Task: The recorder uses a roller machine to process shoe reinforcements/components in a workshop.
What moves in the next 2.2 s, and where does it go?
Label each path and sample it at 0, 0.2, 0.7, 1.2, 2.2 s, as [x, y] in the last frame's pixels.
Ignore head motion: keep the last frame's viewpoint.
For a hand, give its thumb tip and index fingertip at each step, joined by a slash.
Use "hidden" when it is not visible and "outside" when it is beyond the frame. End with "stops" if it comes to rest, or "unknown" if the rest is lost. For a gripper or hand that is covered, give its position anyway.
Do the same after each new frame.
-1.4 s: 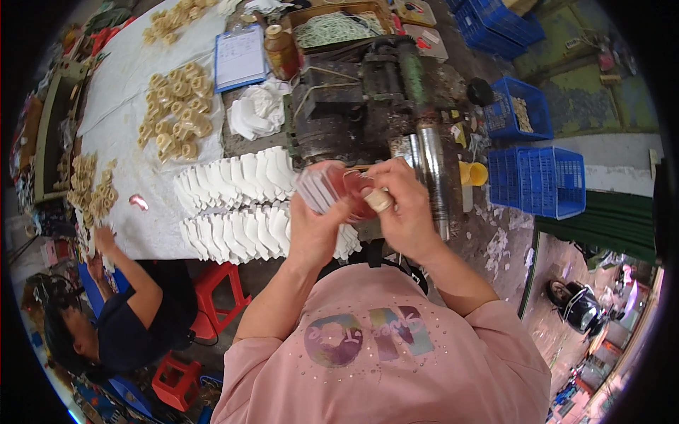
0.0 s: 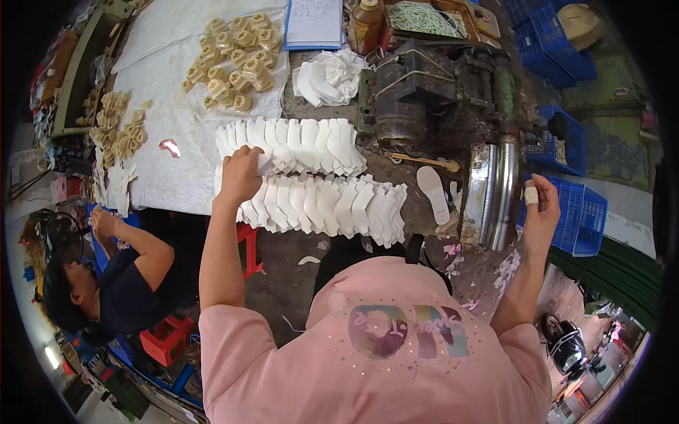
stack of pink and white shoe pieces: [262, 162] [308, 157] [406, 193] [425, 190] [256, 161]
left hand: [253, 176]/[259, 155] [331, 175]/[321, 134] [439, 220]/[424, 168] [430, 210]/[439, 170] [247, 171]/[255, 151]
right hand: [530, 188]/[532, 176] [481, 198]/[485, 182] [425, 201]/[435, 197] [532, 193]/[534, 193] [528, 184]/[529, 173]

